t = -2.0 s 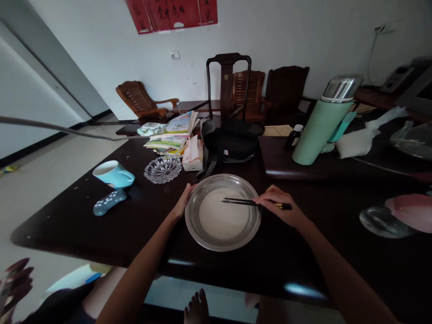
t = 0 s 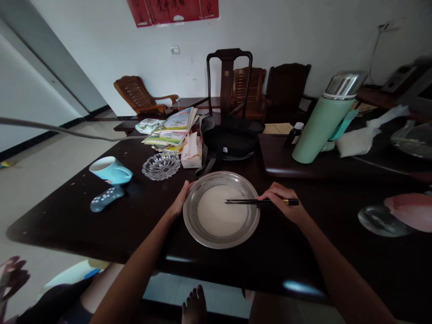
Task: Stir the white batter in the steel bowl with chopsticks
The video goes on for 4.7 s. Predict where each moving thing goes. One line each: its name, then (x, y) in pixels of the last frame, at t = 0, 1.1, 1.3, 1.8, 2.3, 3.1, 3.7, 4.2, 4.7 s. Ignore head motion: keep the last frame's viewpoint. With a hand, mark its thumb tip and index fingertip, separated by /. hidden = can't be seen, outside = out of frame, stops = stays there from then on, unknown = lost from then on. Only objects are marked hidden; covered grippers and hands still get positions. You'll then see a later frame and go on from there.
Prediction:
pair of black chopsticks: (262, 202) (259, 201) (252, 208) (256, 200) (261, 206) (251, 207) (263, 206) (251, 205) (265, 203)
left hand: (189, 180)/(205, 181) (189, 179)/(205, 181) (189, 180)/(206, 181) (189, 179)/(206, 181) (195, 186)/(203, 176) (192, 183)/(203, 176) (196, 189)/(203, 177) (190, 182)/(202, 176) (190, 182)/(202, 176)
right hand: (265, 194)/(257, 201) (263, 196)/(255, 201) (259, 201)/(251, 206) (261, 197)/(254, 201) (263, 194)/(256, 204) (259, 201)/(252, 205) (267, 193)/(258, 203) (259, 202)/(252, 205) (266, 194)/(258, 201)

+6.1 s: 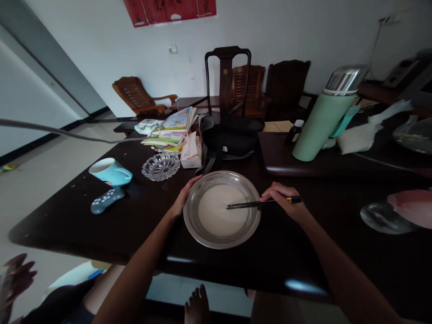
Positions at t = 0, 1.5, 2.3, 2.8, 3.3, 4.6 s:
pair of black chopsticks: (264, 203) (256, 209) (252, 202) (265, 202) (251, 207) (254, 206)
right hand: (266, 192)/(259, 200) (263, 196)/(257, 204) (259, 199)/(252, 201) (266, 190)/(258, 200) (260, 199)/(252, 203) (262, 197)/(255, 204)

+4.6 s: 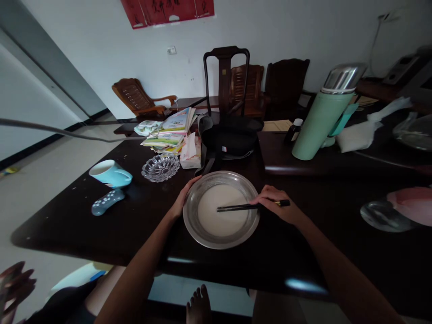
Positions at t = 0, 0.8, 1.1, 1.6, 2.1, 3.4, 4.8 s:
pair of black chopsticks: (254, 206) (264, 199) (258, 200) (259, 207) (253, 201) (251, 206) (255, 199)

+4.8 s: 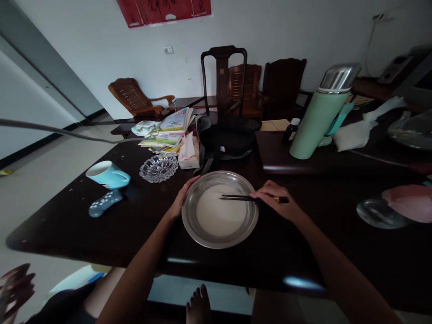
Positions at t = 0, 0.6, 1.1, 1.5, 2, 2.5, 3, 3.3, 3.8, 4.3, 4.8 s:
pair of black chopsticks: (254, 199) (248, 207) (255, 200) (256, 201) (259, 207) (248, 209) (250, 204) (251, 211) (247, 207) (252, 201) (263, 204)
right hand: (259, 195)/(252, 199) (255, 201)/(249, 206) (260, 195)/(253, 200) (260, 195)/(254, 201) (263, 193)/(256, 205) (255, 202)/(248, 207) (256, 200)/(249, 203) (258, 199)/(251, 207) (254, 203)/(247, 206) (257, 198)/(250, 201) (264, 193)/(257, 202)

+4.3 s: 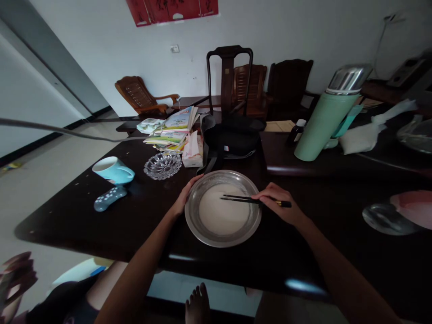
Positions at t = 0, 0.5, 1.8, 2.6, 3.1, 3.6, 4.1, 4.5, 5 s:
pair of black chopsticks: (256, 201) (266, 203) (254, 208) (259, 209) (251, 209) (253, 202) (265, 202) (266, 205) (253, 207)
right hand: (261, 198)/(254, 201) (269, 192)/(260, 201) (261, 200)/(254, 206) (264, 197)/(257, 207) (257, 203)/(251, 208) (259, 200)/(252, 203) (266, 192)/(258, 201) (269, 192)/(260, 200) (262, 200)/(254, 204)

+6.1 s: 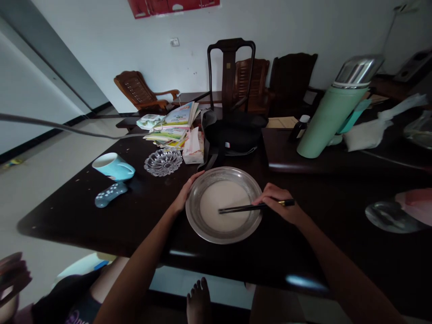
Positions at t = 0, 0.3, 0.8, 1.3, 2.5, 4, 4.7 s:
pair of black chopsticks: (257, 207) (265, 204) (251, 204) (263, 198) (266, 197) (263, 197) (261, 197)
right hand: (264, 197)/(256, 203) (269, 190)/(261, 200) (260, 200)/(253, 203) (266, 191)/(259, 196) (270, 186)/(262, 196) (268, 189)/(260, 197) (265, 192)/(261, 199)

